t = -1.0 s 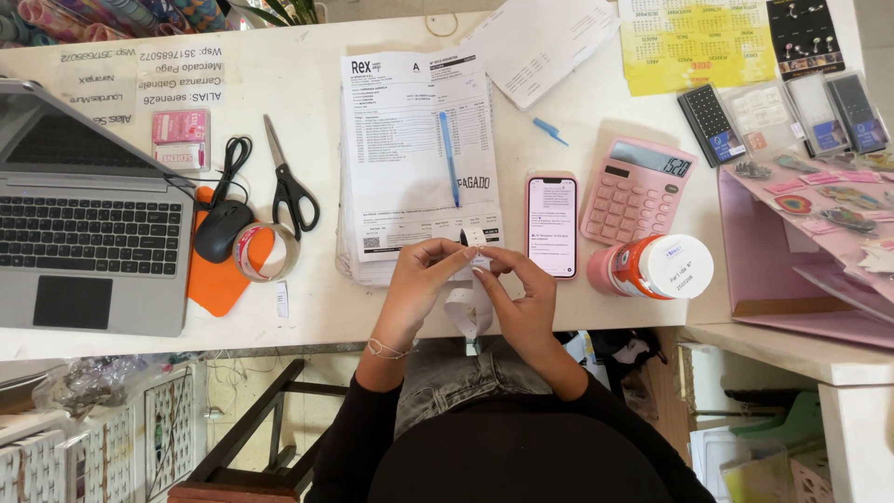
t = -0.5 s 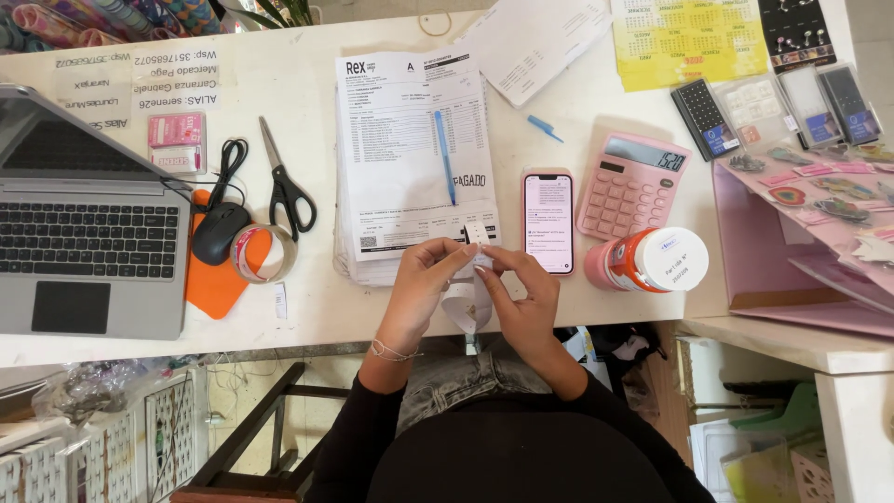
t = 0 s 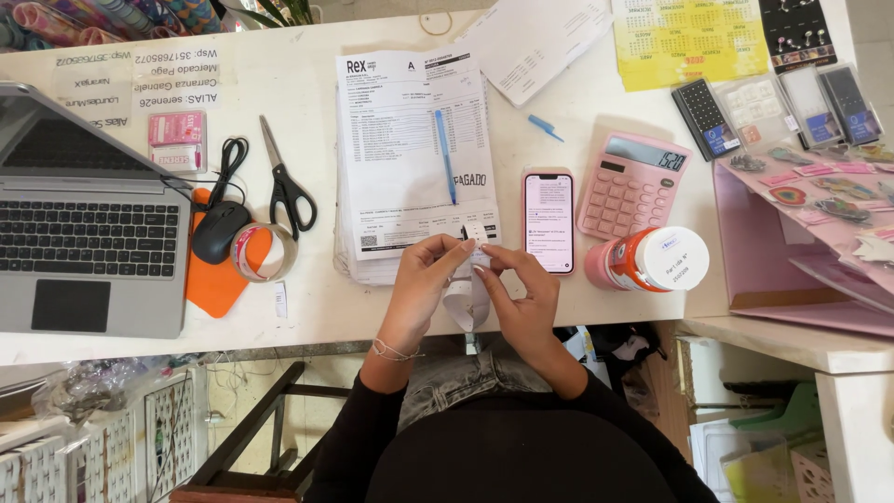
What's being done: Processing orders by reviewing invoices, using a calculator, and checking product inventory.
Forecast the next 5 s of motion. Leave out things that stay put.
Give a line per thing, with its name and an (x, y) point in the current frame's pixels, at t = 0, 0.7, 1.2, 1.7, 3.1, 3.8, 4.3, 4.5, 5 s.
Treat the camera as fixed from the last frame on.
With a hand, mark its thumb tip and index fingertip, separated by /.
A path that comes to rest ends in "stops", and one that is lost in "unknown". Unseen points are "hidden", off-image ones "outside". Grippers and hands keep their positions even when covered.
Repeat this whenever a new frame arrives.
right hand: (480, 267)/(484, 245) (478, 264)/(479, 243) (481, 264)/(485, 240) (485, 262)/(489, 240) (482, 263)/(485, 250) (487, 261)/(489, 254) (491, 261)/(490, 260) (492, 259)/(493, 258) (486, 259)/(499, 229)

